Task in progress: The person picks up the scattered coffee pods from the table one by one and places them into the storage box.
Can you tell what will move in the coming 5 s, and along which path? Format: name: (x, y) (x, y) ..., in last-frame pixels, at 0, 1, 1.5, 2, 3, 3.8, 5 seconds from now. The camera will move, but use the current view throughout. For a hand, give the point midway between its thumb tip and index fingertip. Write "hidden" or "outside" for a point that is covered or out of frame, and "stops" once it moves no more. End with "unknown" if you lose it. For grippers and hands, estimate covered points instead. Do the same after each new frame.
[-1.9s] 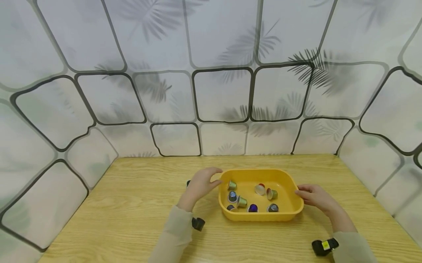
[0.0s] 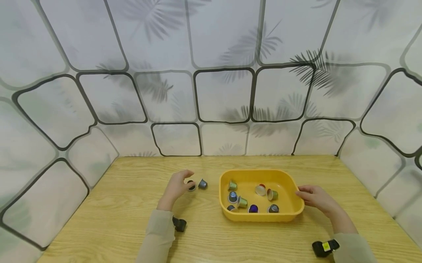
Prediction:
black coffee pod: (191, 186) (191, 184) (192, 187) (194, 191) (194, 193) (194, 184) (214, 178)
left hand: (194, 177) (194, 182) (194, 184) (195, 187) (195, 193) (196, 183) (217, 177)

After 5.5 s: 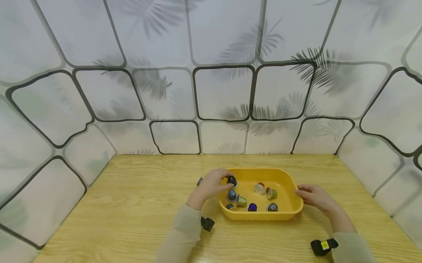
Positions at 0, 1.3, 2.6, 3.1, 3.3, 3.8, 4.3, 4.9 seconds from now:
black coffee pod: (231, 181) (242, 188) (241, 193) stops
left hand: (234, 180) (244, 188) (243, 192) stops

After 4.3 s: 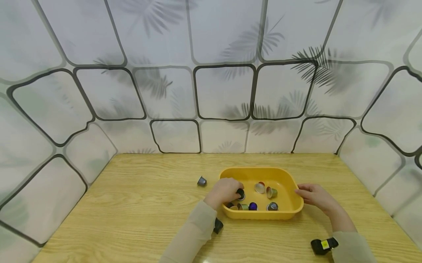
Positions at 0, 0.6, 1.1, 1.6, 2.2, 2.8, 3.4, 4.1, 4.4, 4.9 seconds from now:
left hand: (242, 193) (242, 192) (244, 190) (245, 185) (234, 179) (218, 175) (209, 177) (203, 177) stops

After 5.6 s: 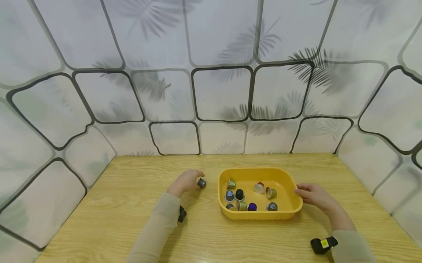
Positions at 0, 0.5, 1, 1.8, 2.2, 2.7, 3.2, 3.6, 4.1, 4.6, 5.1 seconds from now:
blue-gray coffee pod: (201, 183) (201, 183) (201, 185) (200, 186) (202, 179) (207, 175) (221, 176) (233, 178) (246, 182) (251, 188) (252, 191)
left hand: (202, 182) (201, 182) (201, 182) (201, 184) (203, 178) (208, 175) (222, 176) (233, 179) (245, 184) (252, 188) (252, 192)

